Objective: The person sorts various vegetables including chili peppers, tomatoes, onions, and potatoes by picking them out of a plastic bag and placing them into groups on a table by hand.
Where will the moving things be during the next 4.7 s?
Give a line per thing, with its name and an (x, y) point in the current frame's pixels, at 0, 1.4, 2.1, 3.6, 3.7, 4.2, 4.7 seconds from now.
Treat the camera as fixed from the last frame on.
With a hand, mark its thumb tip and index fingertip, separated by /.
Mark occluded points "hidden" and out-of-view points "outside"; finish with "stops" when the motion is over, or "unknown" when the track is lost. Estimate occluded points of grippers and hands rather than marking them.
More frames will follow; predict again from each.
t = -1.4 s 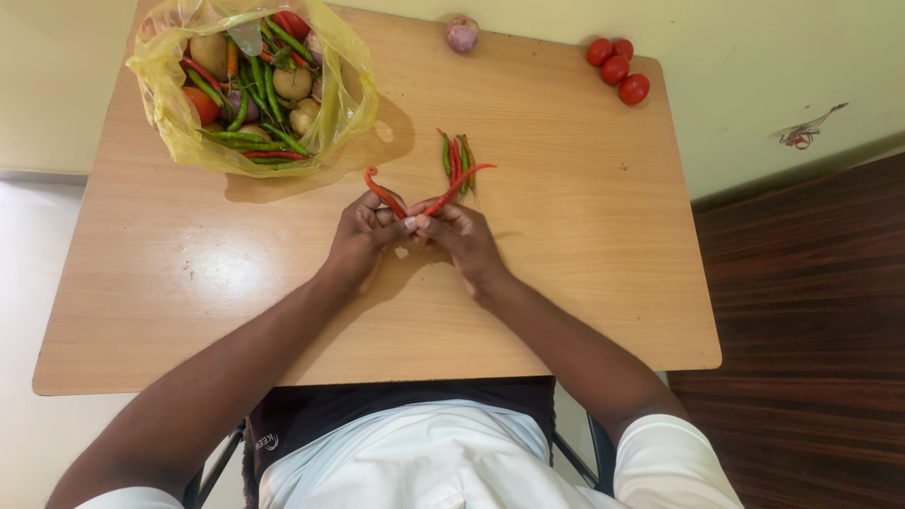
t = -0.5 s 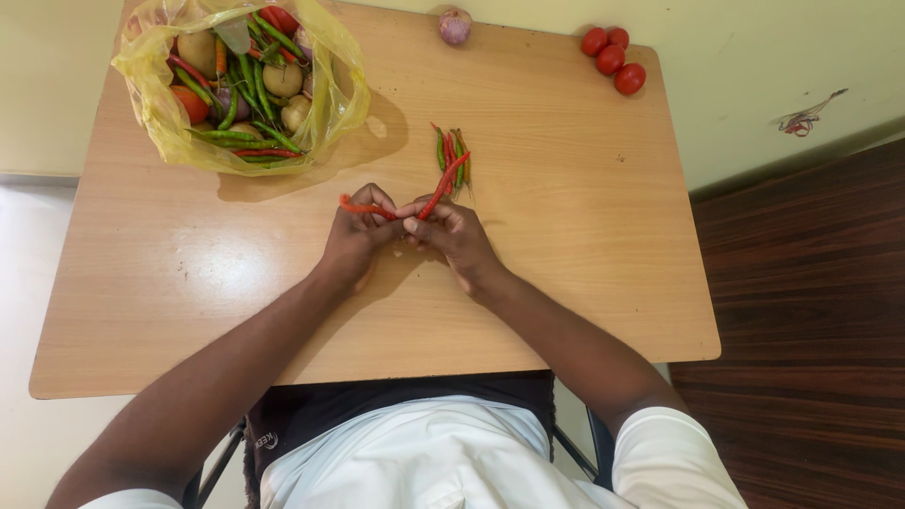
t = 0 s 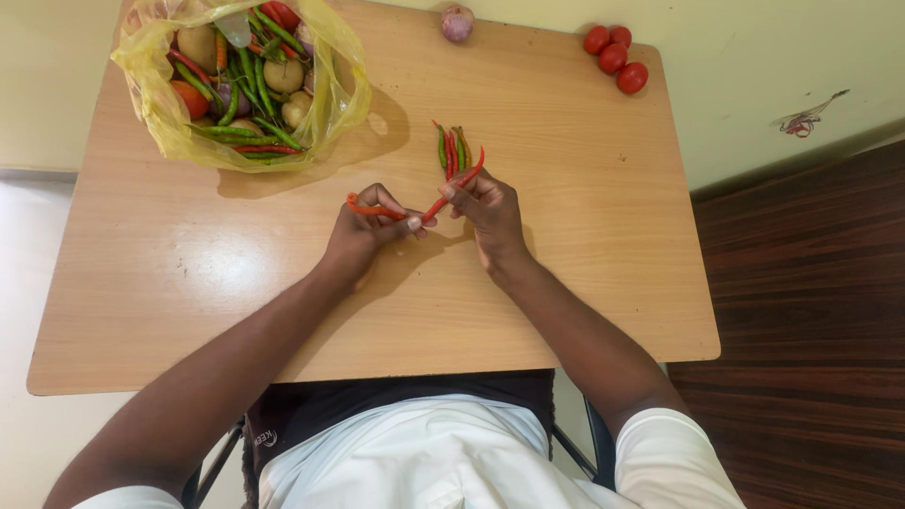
long red chili pepper: (454, 191) (440, 206) (423, 214) (443, 205) (442, 198) (444, 191) (450, 188)
curled orange-red chili pepper: (373, 211) (366, 210) (377, 226) (411, 229) (408, 222) (400, 207) (395, 208)
right hand: (446, 190)/(448, 195) (452, 183)/(441, 179) (430, 197)/(416, 196) (473, 175)/(437, 188) (471, 178)/(433, 187) (437, 199)/(427, 198) (419, 218)/(412, 212)

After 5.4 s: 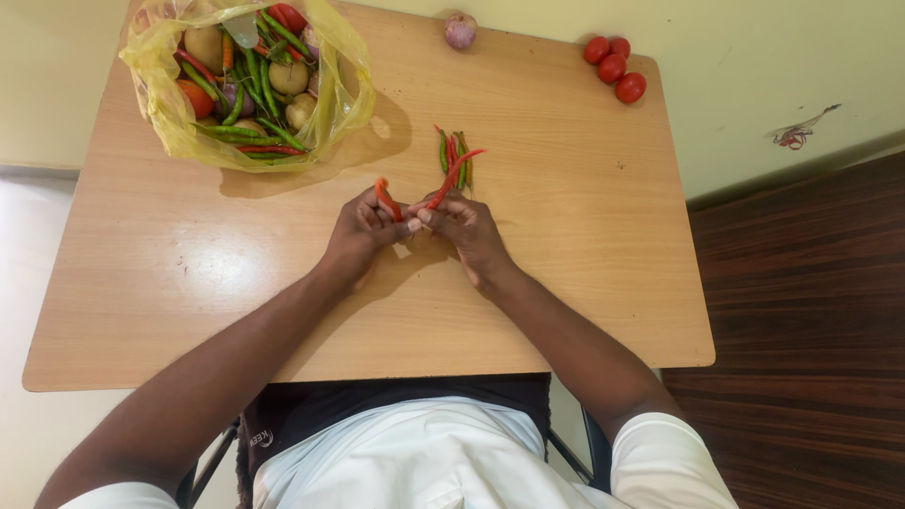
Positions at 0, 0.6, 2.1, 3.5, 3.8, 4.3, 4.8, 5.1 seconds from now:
long red chili pepper: (450, 180) (439, 176) (442, 201) (447, 189) (448, 200) (453, 196) (459, 184) (452, 182)
curled orange-red chili pepper: (387, 199) (395, 198) (408, 216) (380, 198) (385, 203) (389, 214) (373, 225) (368, 216)
right hand: (423, 212)/(413, 213) (418, 218)/(409, 215) (442, 193)/(438, 196) (431, 209)/(419, 207) (475, 172)/(460, 177) (491, 165)/(467, 166) (444, 194)/(434, 197) (427, 211)/(418, 214)

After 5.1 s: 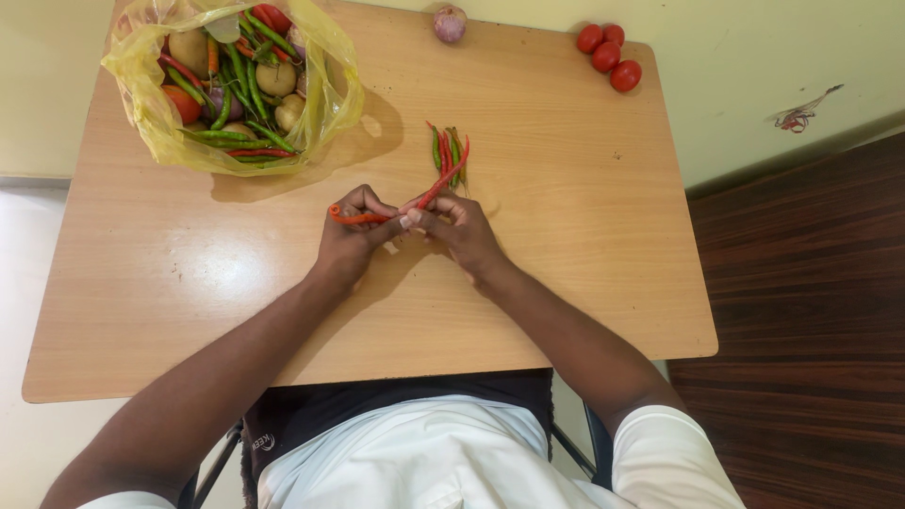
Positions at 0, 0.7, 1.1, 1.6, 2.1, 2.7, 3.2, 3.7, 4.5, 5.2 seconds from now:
long red chili pepper: (443, 181) (482, 135) (454, 150) (443, 152) stops
curled orange-red chili pepper: (359, 218) (340, 198) (367, 182) (384, 190) (413, 193) (423, 188) (424, 190) (423, 195) (422, 204) (422, 205)
left hand: (406, 221)/(386, 218) (383, 198)/(370, 198) (399, 207)/(396, 199) (408, 220)/(390, 182) (413, 236)/(393, 177) (406, 224)/(397, 181) (408, 231)/(395, 187) (411, 227)/(420, 222) (412, 223)/(411, 221) (410, 221)/(406, 220)
right hand: (418, 211)/(410, 214) (460, 170)/(456, 155) (448, 180)/(463, 157) (465, 167)/(457, 169) (410, 210)/(408, 208) (414, 214)/(405, 216) (411, 217)/(402, 219) (420, 212)/(410, 212) (426, 202)/(414, 204) (446, 183)/(432, 182)

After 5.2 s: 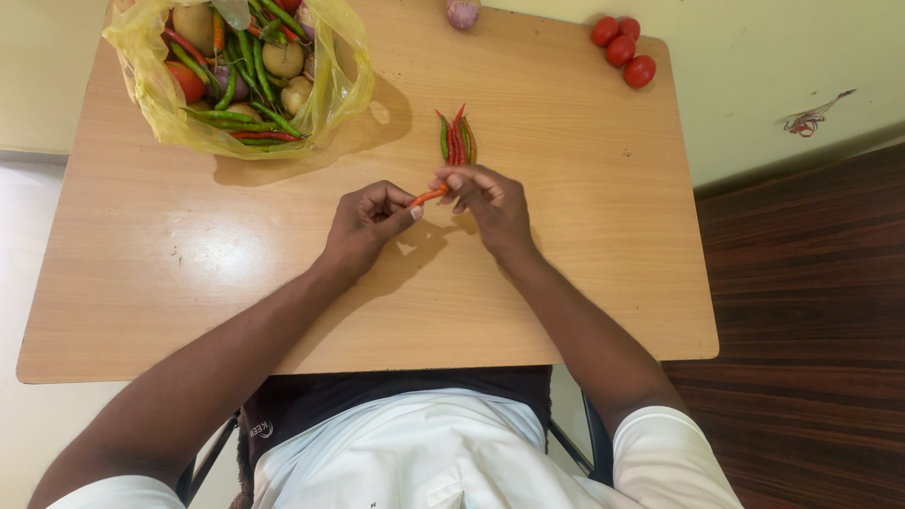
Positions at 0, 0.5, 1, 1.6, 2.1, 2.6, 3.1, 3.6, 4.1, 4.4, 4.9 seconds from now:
curled orange-red chili pepper: (430, 195) (408, 177) (409, 178) (410, 178) (436, 189) (439, 185) (439, 185) (436, 182) (433, 193) (434, 192) (429, 200)
left hand: (417, 211)/(413, 210) (401, 193)/(399, 196) (401, 194)/(401, 196) (402, 197)/(402, 197) (413, 209)/(400, 185) (413, 213)/(400, 175) (416, 220)/(400, 181) (411, 213)/(403, 175) (413, 220)/(398, 181) (414, 213)/(414, 193) (421, 226)/(409, 194)
right hand: (456, 174)/(441, 172) (460, 189)/(461, 143) (484, 154)/(475, 144) (462, 170)/(470, 169) (426, 198)/(418, 193) (425, 204)/(415, 204) (433, 199)/(424, 200) (422, 208)/(411, 208) (431, 199)/(422, 195) (428, 205)/(420, 200) (441, 191)/(442, 179)

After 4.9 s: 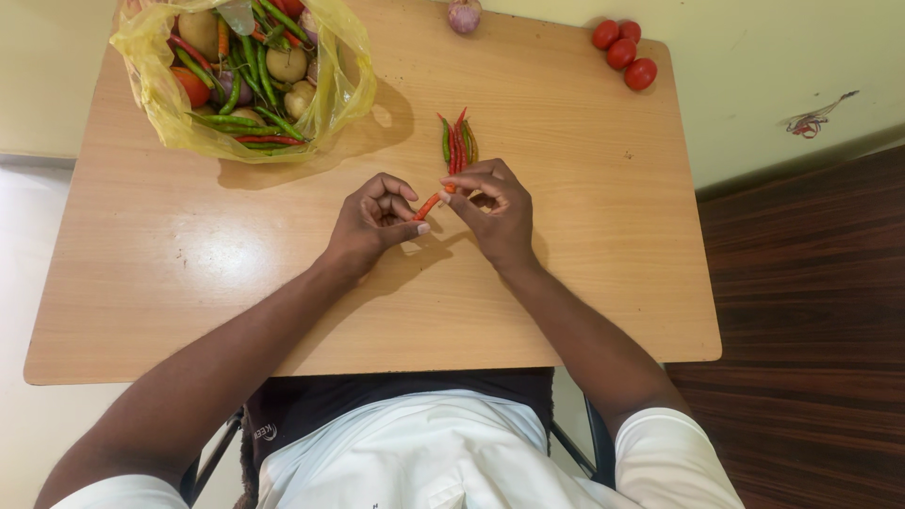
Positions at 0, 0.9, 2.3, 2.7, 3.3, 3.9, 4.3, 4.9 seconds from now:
curled orange-red chili pepper: (431, 204) (429, 201) (432, 201) (423, 199) (440, 200) (441, 202) (439, 204) (445, 190)
left hand: (423, 230)/(412, 198) (425, 224)/(420, 219) (423, 226)/(427, 216) (418, 226)/(401, 199) (421, 221)/(432, 219) (421, 223)/(433, 222) (421, 227)/(423, 219) (414, 214)/(433, 222)
right hand: (443, 195)/(444, 183) (437, 206)/(429, 187) (434, 208)/(428, 206) (429, 207)/(420, 195) (446, 198)/(443, 189) (450, 190)/(441, 189) (447, 193)/(436, 202) (432, 203)/(420, 200)

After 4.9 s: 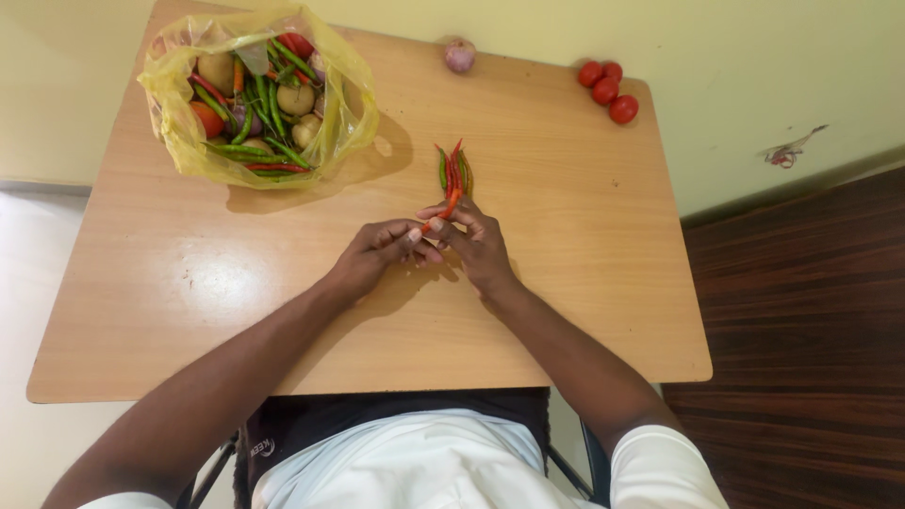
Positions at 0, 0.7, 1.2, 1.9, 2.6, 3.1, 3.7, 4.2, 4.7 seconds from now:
curled orange-red chili pepper: (445, 211) (445, 212) (476, 170) (470, 178) stops
left hand: (416, 233)/(434, 241) (424, 243)/(425, 239) (429, 247)/(432, 240) (429, 253)/(432, 249) (426, 259)/(430, 252) (425, 257)/(426, 250) (422, 252)/(424, 249) (416, 240)/(419, 236) (416, 247)/(420, 239)
right hand: (434, 223)/(422, 220) (433, 227)/(422, 223) (471, 189)/(481, 171) (471, 185)/(469, 180) (465, 64)/(476, 36) unknown

